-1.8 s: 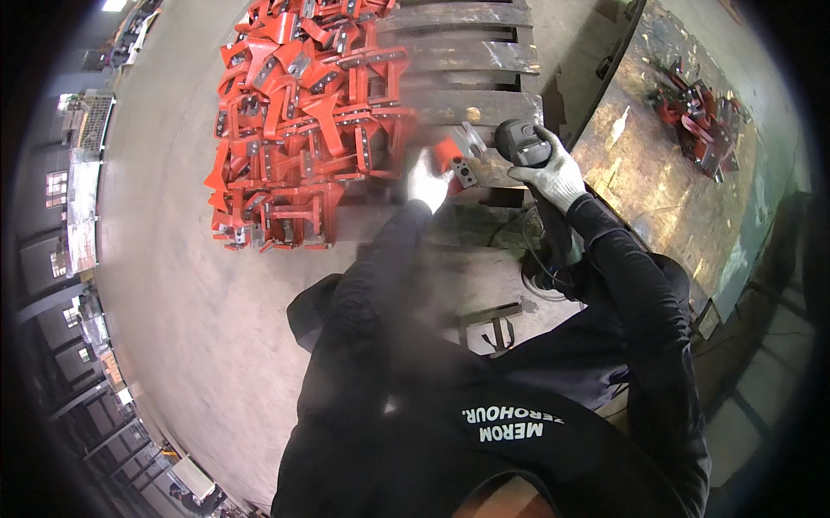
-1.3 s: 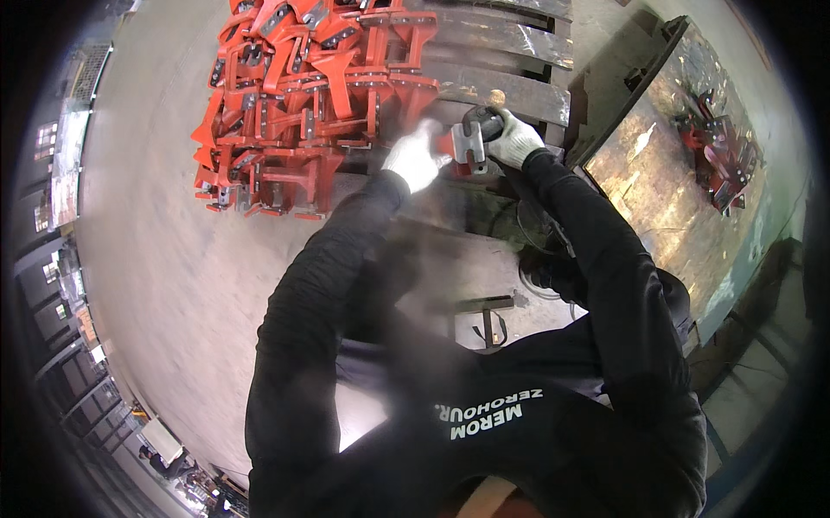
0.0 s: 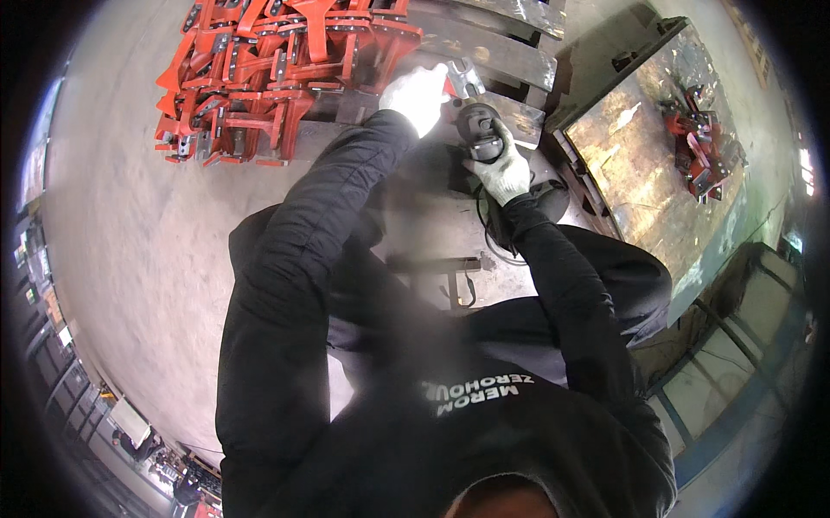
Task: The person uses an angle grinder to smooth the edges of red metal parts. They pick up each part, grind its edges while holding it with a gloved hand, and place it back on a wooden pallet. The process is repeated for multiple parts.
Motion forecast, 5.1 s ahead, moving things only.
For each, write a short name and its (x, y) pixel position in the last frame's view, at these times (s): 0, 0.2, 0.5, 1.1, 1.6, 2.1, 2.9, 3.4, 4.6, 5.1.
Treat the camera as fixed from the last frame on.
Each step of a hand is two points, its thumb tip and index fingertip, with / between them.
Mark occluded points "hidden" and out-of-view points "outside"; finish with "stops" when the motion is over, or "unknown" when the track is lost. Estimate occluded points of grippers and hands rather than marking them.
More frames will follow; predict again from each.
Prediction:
dark gray angle grinder: (486, 149) (481, 148) (504, 137) (490, 129) (495, 129) (483, 126) (484, 114) (485, 120) (712, 174) (718, 215)
red metal bracket: (454, 88) (452, 89) (452, 89) (449, 84) (454, 84) (447, 86) (448, 85) (449, 87) (504, 94) hidden
left hand: (443, 94)/(434, 73) (442, 94)/(432, 74) (443, 94)/(433, 73) (447, 95)/(437, 74) (446, 95)/(436, 70) (442, 98)/(430, 71) (441, 97)/(430, 75) (442, 98)/(431, 74) (519, 89)/(504, 65) (653, 118)/(646, 82)
right hand: (461, 161)/(493, 122) (458, 161)/(488, 120) (481, 140)/(513, 103) (452, 110)/(460, 87) (472, 143)/(495, 102) (467, 128)/(487, 84) (462, 107)/(479, 68) (462, 114)/(482, 74) (752, 179)/(742, 157) (766, 241)/(763, 213)

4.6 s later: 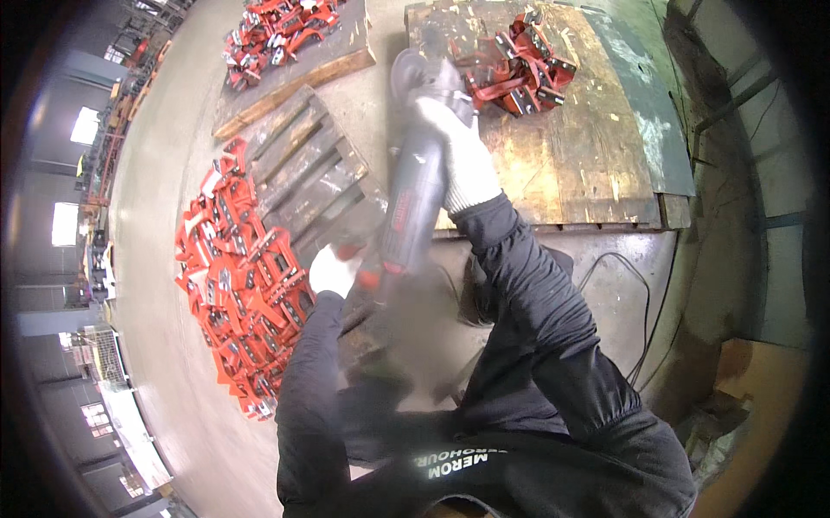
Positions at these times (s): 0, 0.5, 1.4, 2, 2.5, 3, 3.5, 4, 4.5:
dark gray angle grinder: (419, 168) (500, 145) (394, 220) (380, 230) (368, 236) (374, 231) (365, 234) (364, 272) (354, 299)
red metal bracket: hidden hidden hidden (303, 353) (265, 359) (359, 294) (361, 301) (301, 301) (299, 306)
left hand: (360, 252)/(343, 248) (410, 167)/(390, 149) (314, 367)/(310, 366) (305, 355)/(313, 359) (281, 363)/(263, 360) (354, 304)/(349, 302) (369, 306)/(359, 303) (309, 316)/(287, 302) (301, 321)/(285, 309)
right hand: (432, 107)/(431, 96) (543, 71)/(518, 60) (349, 157)/(350, 160) (342, 177)/(342, 180) (339, 181)/(343, 178) (348, 169)/(351, 170) (339, 186)/(347, 179) (322, 253)/(339, 210) (313, 277)/(322, 268)

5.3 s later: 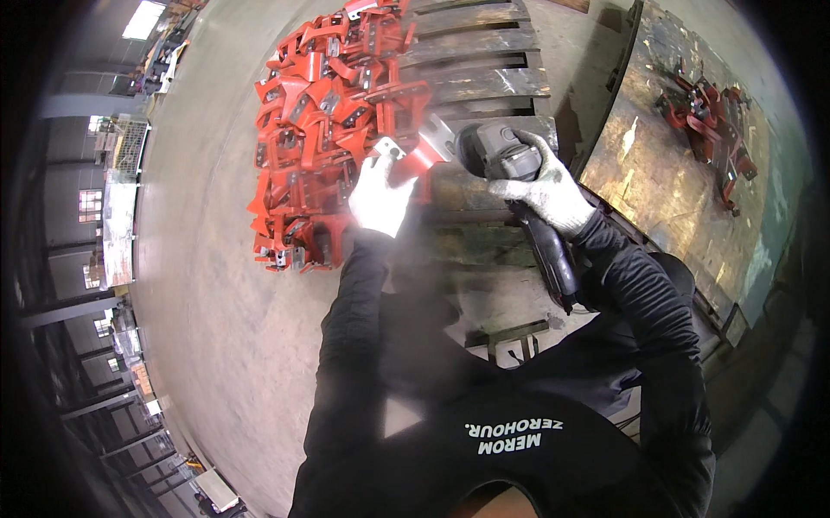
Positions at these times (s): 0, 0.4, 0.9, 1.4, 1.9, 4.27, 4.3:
red metal bracket: (415, 158) (416, 157) (420, 160) (418, 161) (426, 166) (448, 194) (448, 195)
left hand: (415, 175)/(394, 155) (411, 173)/(395, 149) (417, 178)/(397, 155) (414, 176)/(396, 152) (420, 185)/(403, 159) (433, 199)/(435, 188) (433, 200)/(435, 188)
right hand: (499, 192)/(513, 141) (495, 196)/(512, 142) (493, 197)/(510, 144) (495, 201)/(510, 149) (495, 196)/(510, 139) (497, 160)/(519, 120) (498, 160)/(522, 120)

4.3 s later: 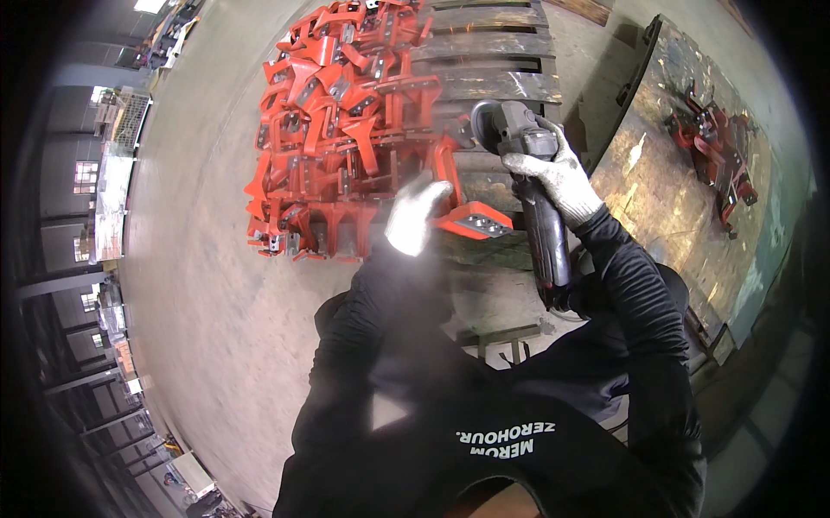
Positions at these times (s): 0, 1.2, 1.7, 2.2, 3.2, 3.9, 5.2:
dark gray angle grinder: (536, 199) (511, 170) (514, 169) (518, 171) (510, 199) (522, 210) (506, 194)
red metal bracket: (453, 192) (481, 190) (462, 174) (463, 173) (417, 166) (421, 168) (432, 163)
left hand: (438, 195)/(440, 184) (453, 178)/(479, 178) (438, 176)/(465, 170) (444, 183)/(460, 167) (407, 158)/(405, 148) (402, 162)/(408, 156) (431, 154)/(450, 149)
right hand: (511, 161)/(535, 124) (500, 195)/(509, 131) (506, 194)/(510, 135) (512, 193)/(508, 135) (487, 218)/(499, 143) (497, 195)/(511, 135) (470, 201)/(492, 133)

